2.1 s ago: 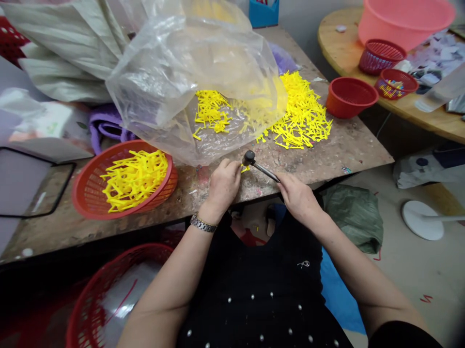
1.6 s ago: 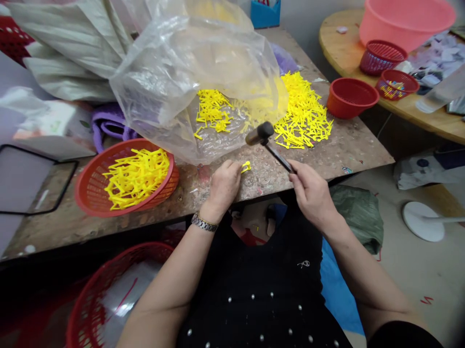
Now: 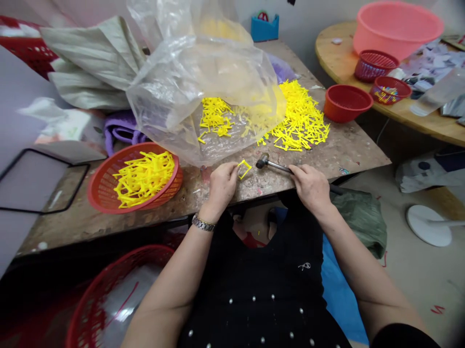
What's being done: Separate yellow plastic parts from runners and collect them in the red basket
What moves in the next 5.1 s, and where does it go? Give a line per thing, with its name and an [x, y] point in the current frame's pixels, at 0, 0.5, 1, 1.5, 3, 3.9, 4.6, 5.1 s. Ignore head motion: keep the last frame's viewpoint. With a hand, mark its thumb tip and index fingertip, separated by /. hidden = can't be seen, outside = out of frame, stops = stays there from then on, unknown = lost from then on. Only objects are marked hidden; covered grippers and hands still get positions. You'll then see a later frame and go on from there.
yellow U-shaped plastic part: [245, 168] [184, 153] hidden hidden hidden hidden hidden hidden
yellow angled plastic part: hidden hidden hidden hidden [222, 158] [236, 170] [241, 174] [242, 175]
left hand: [237, 168]/[242, 169] [173, 157]/[179, 154] [198, 163]/[204, 158] [233, 173]/[239, 169] [222, 164]/[225, 163] [236, 167]/[237, 170] [241, 170]/[243, 176] [244, 172]/[245, 177]
right hand: [292, 176]/[289, 167] [291, 173]/[287, 167] [283, 166]/[280, 162] [242, 142]/[242, 143] [230, 166]/[232, 169] [268, 158]/[264, 160] [278, 143]/[274, 145] [287, 152]/[284, 147]

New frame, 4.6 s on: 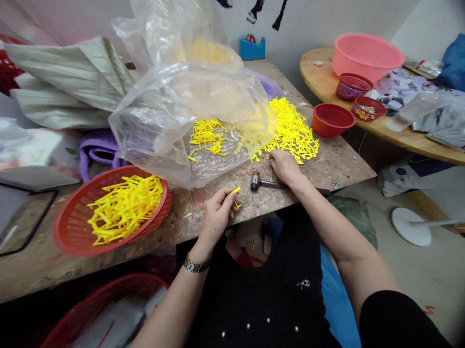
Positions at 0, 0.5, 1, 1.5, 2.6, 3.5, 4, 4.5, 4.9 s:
yellow angled plastic part: [237, 195] [238, 196] [256, 201] [257, 203] [261, 206] [263, 209] [265, 208] [264, 203] [250, 195]
yellow plastic stick: hidden [281, 172] [267, 194] [262, 204] [268, 202] hidden hidden hidden hidden
left hand: [237, 192]/[239, 197] [240, 194]/[241, 198] [258, 198]/[257, 199] [260, 201]/[259, 203] [263, 204]/[263, 207] [263, 207]/[264, 216] [265, 207]/[266, 212] [264, 208]/[264, 210] [244, 197]/[245, 200]
right hand: [273, 159]/[269, 162] [282, 170]/[279, 165] [274, 191]/[274, 190] [271, 205]/[264, 206] [273, 205]/[264, 198] [272, 211]/[262, 203] [274, 211]/[264, 203] [270, 208]/[268, 201] [284, 193]/[281, 186]

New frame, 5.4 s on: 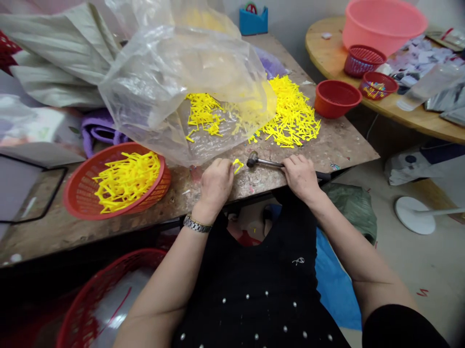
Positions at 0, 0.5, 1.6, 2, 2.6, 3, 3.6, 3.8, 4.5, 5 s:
small hammer with black handle: [282, 166] [272, 173] [271, 173] [274, 172] [279, 167] [280, 170] [281, 171] [281, 170] stops
yellow angled plastic part: [238, 165] [243, 166] [242, 168] [242, 167] [242, 166] [232, 169] [117, 167] hidden hidden hidden
left hand: [232, 166]/[233, 171] [238, 167]/[239, 171] [235, 170]/[239, 175] [236, 170]/[240, 174] [236, 169]/[240, 172] [224, 170]/[228, 171] [125, 167]/[124, 157] [166, 168]/[173, 162] [212, 140]/[212, 135] [211, 130]/[209, 132]
right hand: [284, 169]/[284, 167] [275, 180]/[267, 171] [277, 182]/[269, 166] [279, 180]/[272, 165] [283, 176]/[277, 160] [284, 172]/[279, 165] stops

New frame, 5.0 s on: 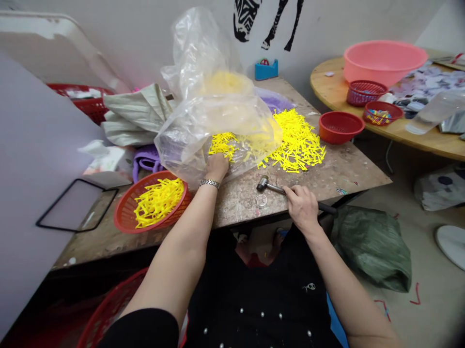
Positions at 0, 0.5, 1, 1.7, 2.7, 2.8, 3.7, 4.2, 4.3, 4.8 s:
yellow angled plastic part: hidden hidden [224, 160] [251, 194] [269, 207] stops
yellow plastic stick: hidden hidden hidden [291, 171] [275, 190] [274, 191] [270, 203] [274, 201] [274, 201] hidden
left hand: [227, 158]/[225, 159] [220, 157]/[223, 156] [226, 159]/[228, 159] [252, 193]/[251, 196] [270, 202]/[269, 202] [271, 203]/[270, 203] [268, 204]/[267, 206] stops
right hand: [288, 196]/[283, 187] [289, 196]/[284, 188] [288, 196]/[284, 188] [293, 173]/[290, 171] [278, 182]/[281, 183] [277, 185]/[280, 183] [273, 205]/[266, 203] [277, 204]/[269, 199] stops

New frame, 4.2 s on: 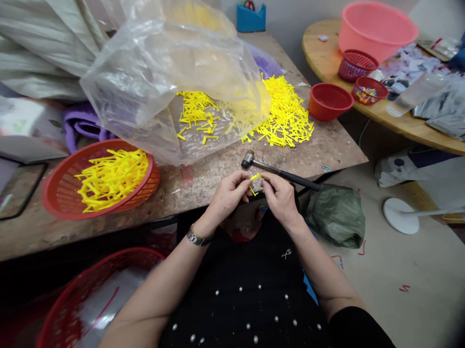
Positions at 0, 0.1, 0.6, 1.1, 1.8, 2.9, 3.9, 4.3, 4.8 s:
small hammer with black handle: [281, 173] [281, 173] [281, 173] [281, 173] [281, 173] [281, 173] [276, 171] [276, 172] [265, 184]
yellow angled plastic part: [254, 183] [253, 183] [255, 184] [255, 188] [259, 188] [262, 191] [235, 170] [239, 170] [240, 174]
left hand: [254, 181]/[253, 184] [254, 181]/[253, 183] [255, 182]/[255, 185] [255, 185]/[255, 189] [259, 186]/[258, 189] [262, 189]/[262, 188] [228, 172]/[228, 176] [232, 170]/[231, 174] [234, 172]/[236, 174]
right hand: [264, 182]/[255, 176] [264, 182]/[255, 176] [264, 183]/[255, 177] [263, 188]/[254, 182] [268, 188]/[258, 180] [271, 190]/[264, 183] [275, 175]/[275, 171] [277, 174]/[276, 172] [269, 188]/[262, 181]

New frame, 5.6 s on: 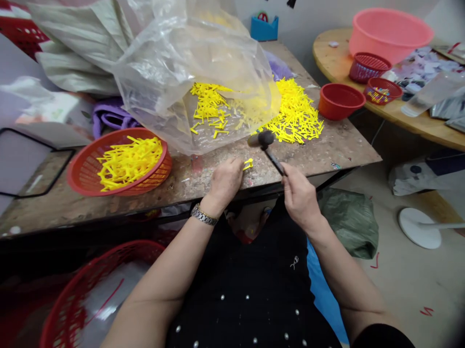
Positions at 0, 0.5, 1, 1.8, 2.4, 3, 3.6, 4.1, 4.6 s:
small hammer with black handle: [280, 169] [275, 173] [275, 175] [281, 163] [289, 165] stops
yellow angled plastic part: [248, 163] [248, 164] [248, 165] [123, 133] hidden hidden hidden hidden hidden
yellow angled plastic part: hidden hidden hidden hidden hidden hidden [226, 158] [242, 176] [235, 169]
left hand: [240, 165]/[243, 170] [240, 166]/[243, 170] [241, 166]/[244, 169] [120, 143]/[120, 136] [228, 165]/[234, 165] [226, 166]/[233, 165] [225, 164]/[226, 154] [244, 175]/[244, 181] [238, 169]/[239, 164]
right hand: [285, 178]/[275, 165] [282, 179]/[272, 168] [279, 180]/[270, 172] [284, 166]/[282, 163] [249, 144]/[247, 143] [229, 131]/[227, 133] [236, 163]/[237, 164] [244, 187]/[247, 188] [289, 142]/[285, 143]

